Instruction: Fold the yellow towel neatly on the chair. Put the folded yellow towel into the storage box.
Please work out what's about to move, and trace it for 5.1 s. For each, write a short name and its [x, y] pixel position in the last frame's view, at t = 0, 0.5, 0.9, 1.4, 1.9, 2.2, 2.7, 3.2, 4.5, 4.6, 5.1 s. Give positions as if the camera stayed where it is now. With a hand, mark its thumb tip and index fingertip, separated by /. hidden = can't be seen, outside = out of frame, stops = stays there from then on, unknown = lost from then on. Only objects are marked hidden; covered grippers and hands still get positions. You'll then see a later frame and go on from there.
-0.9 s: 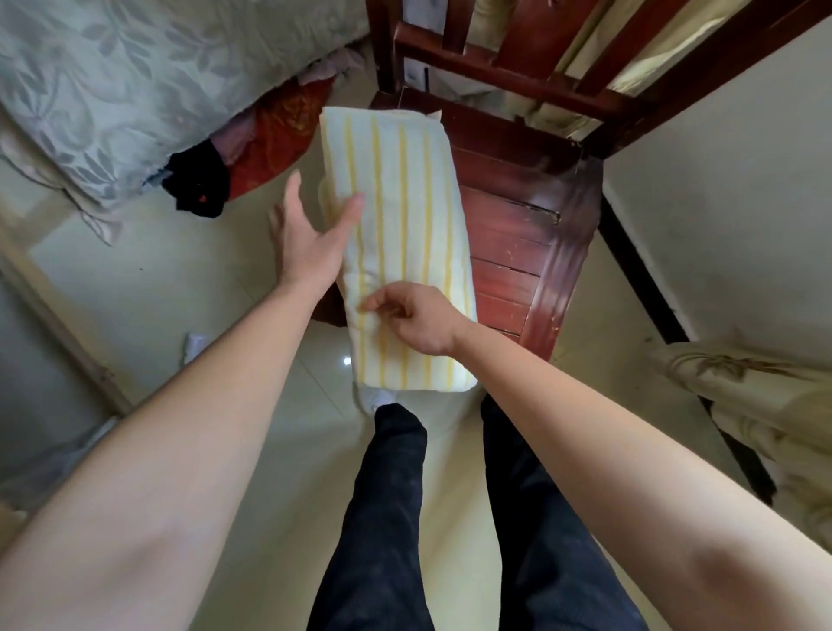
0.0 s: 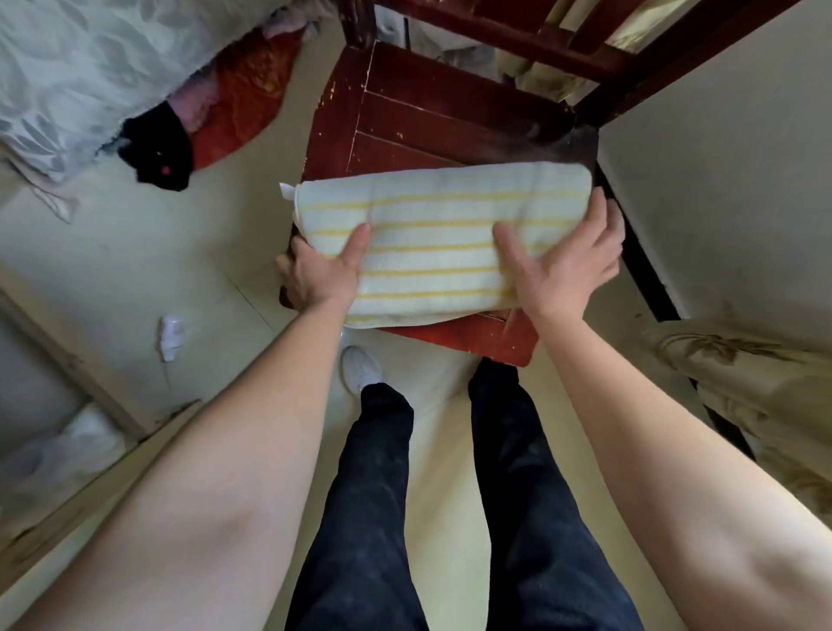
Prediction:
yellow striped towel: [438, 243] [449, 253] [382, 320] hidden hidden hidden hidden outside outside outside outside
left hand: [368, 226]/[316, 244] [363, 229]/[394, 241] [85, 376]/[222, 318] unknown
right hand: [504, 225]/[593, 201] [509, 234]/[507, 241] [548, 229]/[495, 189] unknown

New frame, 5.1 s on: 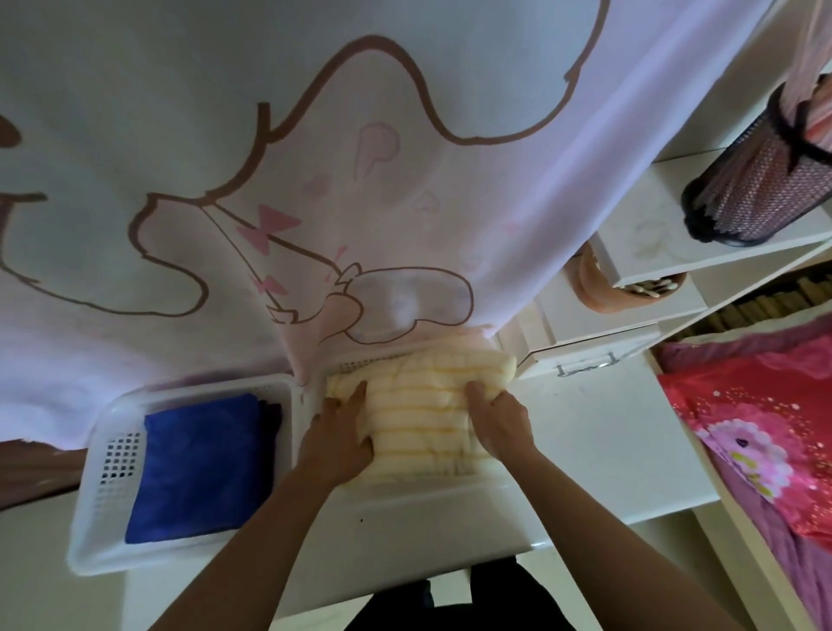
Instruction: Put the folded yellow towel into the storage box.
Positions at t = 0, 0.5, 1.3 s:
left hand: [372, 439]/[359, 379] [371, 438]/[359, 393] [399, 459]/[391, 374]
right hand: [473, 383]/[471, 410] [449, 394]/[460, 418] [468, 451]/[441, 361]

